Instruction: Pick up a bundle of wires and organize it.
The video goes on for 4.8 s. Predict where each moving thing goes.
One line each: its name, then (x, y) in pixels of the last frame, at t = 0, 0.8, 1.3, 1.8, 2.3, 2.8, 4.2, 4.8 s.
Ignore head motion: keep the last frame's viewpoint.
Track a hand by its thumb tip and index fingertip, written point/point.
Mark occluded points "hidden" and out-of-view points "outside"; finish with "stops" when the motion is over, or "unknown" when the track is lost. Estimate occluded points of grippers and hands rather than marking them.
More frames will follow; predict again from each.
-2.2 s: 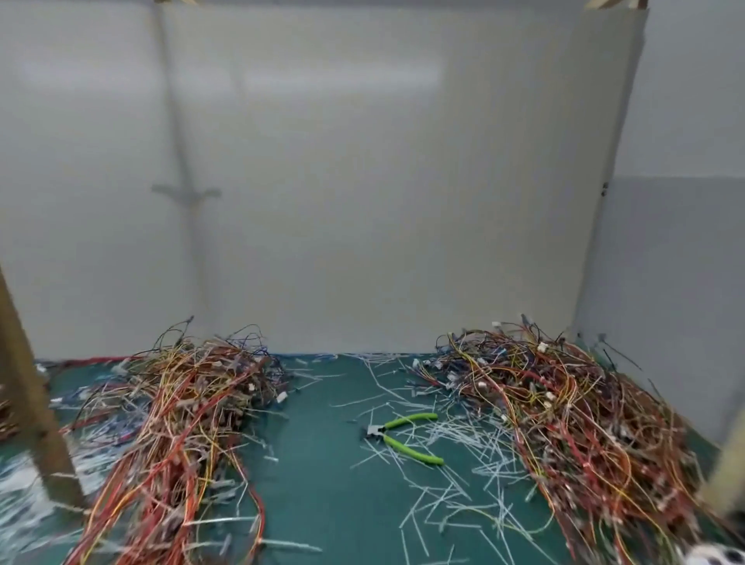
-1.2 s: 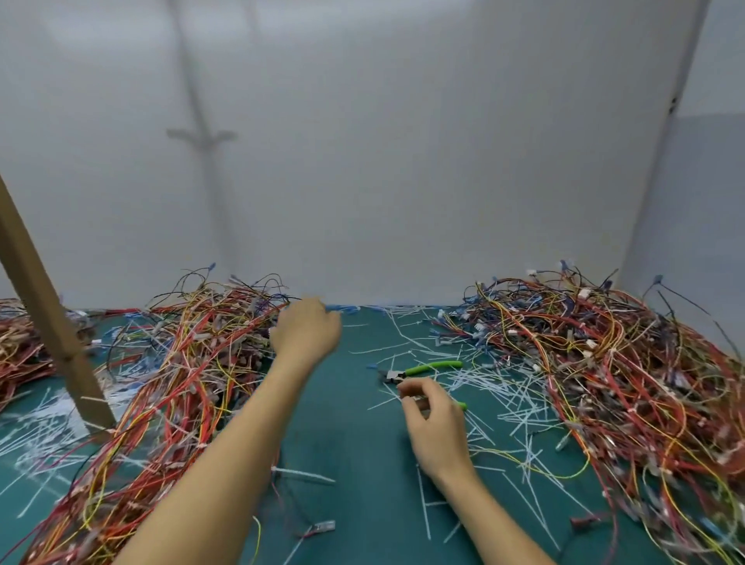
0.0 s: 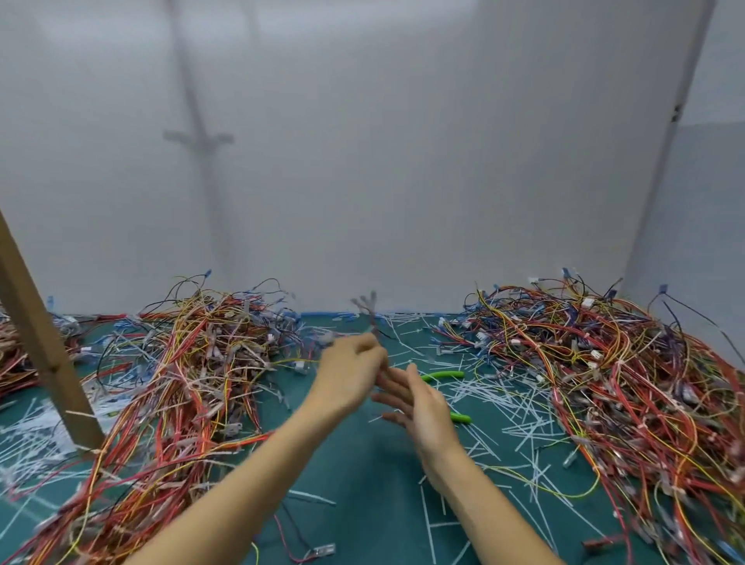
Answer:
multicolored wire bundle: (326, 384) (463, 402) (486, 407) (474, 397) (478, 396) (449, 403) (393, 378) (429, 396)
multicolored wire bundle: hidden (295, 383) (256, 341) (313, 380) (277, 371) (282, 368) stops
left hand: (384, 358)/(385, 370) (295, 391)/(289, 376) (247, 335)/(252, 334) (388, 389)/(392, 382) (297, 362)/(297, 361) (452, 299)/(448, 340) (394, 319)/(403, 299) (430, 363)/(440, 346)
right hand: (405, 367)/(378, 371) (497, 344)/(495, 338) (521, 337)/(522, 335) (498, 358)/(495, 327) (506, 341)/(507, 329) (445, 345)/(434, 322) (474, 359)/(476, 327) (437, 352)/(429, 362)

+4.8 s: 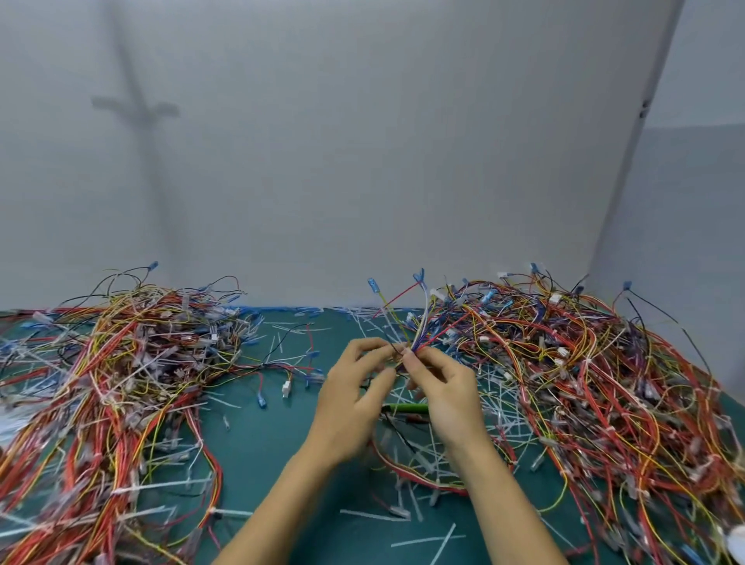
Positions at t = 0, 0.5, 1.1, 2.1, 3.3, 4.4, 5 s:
multicolored wire bundle: (393, 402) (389, 404) (359, 391) (380, 369) (346, 386) (400, 351) (374, 384)
left hand: (395, 366)/(407, 347) (386, 384)/(393, 381) (356, 347)/(363, 327) (353, 342)/(368, 368) (344, 343)/(356, 324) (369, 364)/(379, 372) (341, 337)/(367, 367)
right hand: (403, 352)/(395, 364) (412, 348)/(402, 361) (375, 400)/(372, 395) (388, 385)/(377, 335) (353, 407)/(343, 411) (427, 348)/(416, 338) (370, 389)/(358, 395)

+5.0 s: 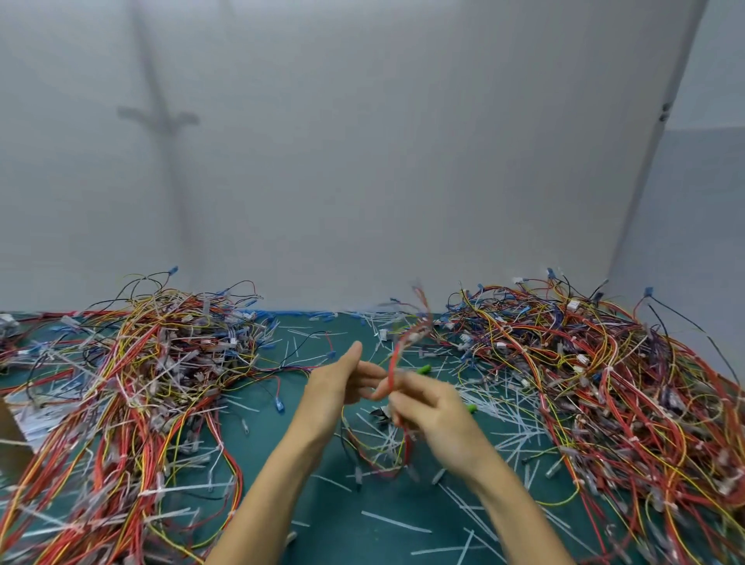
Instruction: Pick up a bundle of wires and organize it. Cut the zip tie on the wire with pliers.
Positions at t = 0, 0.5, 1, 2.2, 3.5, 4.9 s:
multicolored wire bundle: (393, 390) (347, 411) (425, 398) (388, 409) (368, 428) (364, 430)
left hand: (360, 342)/(386, 372) (334, 342)/(359, 343) (419, 402)/(439, 373) (360, 373)/(362, 369) (367, 357)/(371, 349) (347, 344)/(361, 335)
right hand: (389, 395)/(378, 401) (374, 439)/(362, 442) (439, 348)/(410, 360) (394, 400)/(379, 379) (437, 382)/(435, 381) (422, 358)/(418, 365)

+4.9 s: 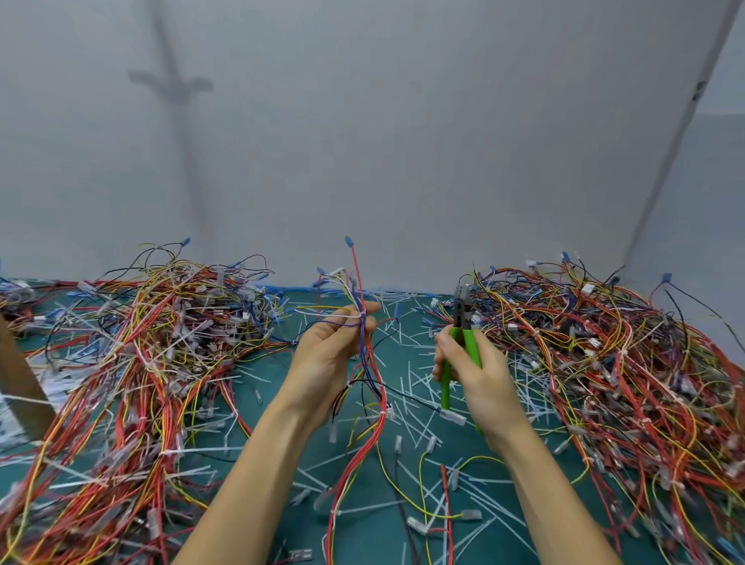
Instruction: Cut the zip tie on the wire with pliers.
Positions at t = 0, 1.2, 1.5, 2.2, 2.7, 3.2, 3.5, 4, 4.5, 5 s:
multicolored wire bundle: (377, 402) (402, 405) (404, 403) (371, 401) (379, 402) (382, 407) (380, 407) stops
green-handled pliers: (459, 344) (465, 348) (469, 346) (442, 346) (435, 353) (414, 368) (405, 376) (403, 391) (406, 388) (406, 382)
left hand: (362, 318)/(376, 309) (402, 367)/(419, 355) (412, 341)/(407, 350) (371, 338)/(377, 344) (377, 347)/(374, 340) (376, 334)/(386, 343) (363, 335)/(365, 339) (359, 331)/(364, 334) (359, 325)/(363, 328) (359, 324)/(363, 326)
right hand: (437, 334)/(432, 341) (427, 339)/(429, 346) (432, 336)/(434, 342) (411, 348)/(403, 337) (402, 357)/(396, 361) (388, 362)/(389, 392) (393, 353)/(387, 387) (388, 361)/(398, 402) (391, 358)/(409, 407) (390, 358)/(410, 406)

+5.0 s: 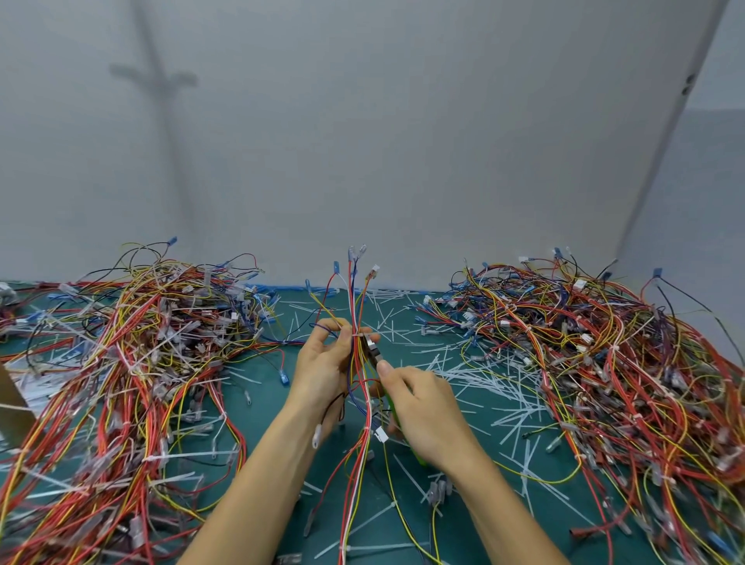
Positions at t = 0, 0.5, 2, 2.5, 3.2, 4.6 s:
multicolored wire bundle: (367, 405) (368, 406) (413, 405) (413, 409) (386, 398) (382, 398)
green-handled pliers: (388, 387) (391, 390) (434, 352) (440, 348) (409, 361) (393, 369)
left hand: (349, 324)/(353, 326) (352, 325)/(354, 329) (380, 374)/(384, 391) (399, 365)/(420, 364) (374, 345)/(386, 343) (371, 342)/(381, 338)
right hand: (380, 357)/(401, 406) (387, 350)/(394, 405) (402, 357)/(406, 350) (413, 353)/(417, 345) (411, 337)/(396, 373) (392, 353)/(407, 401)

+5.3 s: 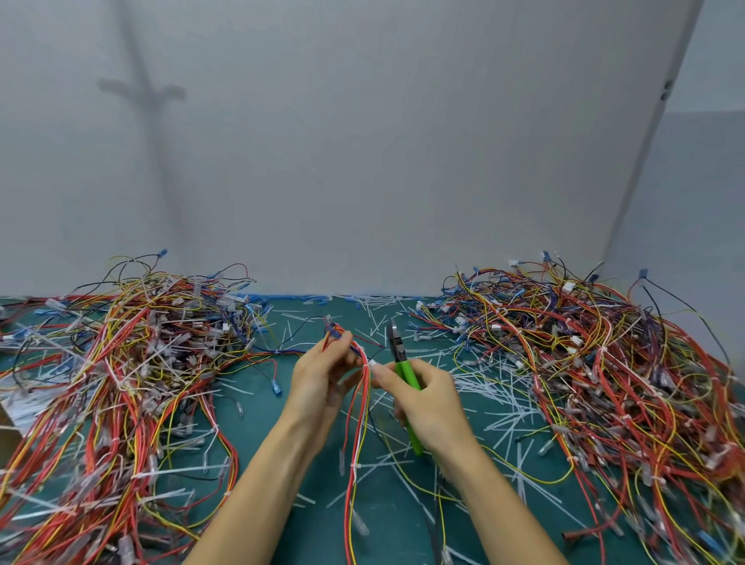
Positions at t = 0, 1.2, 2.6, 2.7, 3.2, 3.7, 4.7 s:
green-handled pliers: (405, 373) (397, 375) (386, 374) (387, 371) (417, 371) (400, 378) (379, 374)
left hand: (353, 333)/(350, 351) (367, 353)/(377, 352) (365, 348)/(381, 342) (365, 347)/(379, 341) (379, 359)/(372, 344) (363, 353)/(359, 342) (353, 344)/(349, 335)
right hand: (370, 364)/(375, 380) (373, 367)/(387, 397) (384, 359)/(391, 409) (386, 356)/(391, 404) (390, 374)/(390, 378) (389, 350)/(383, 386) (379, 365)/(377, 409)

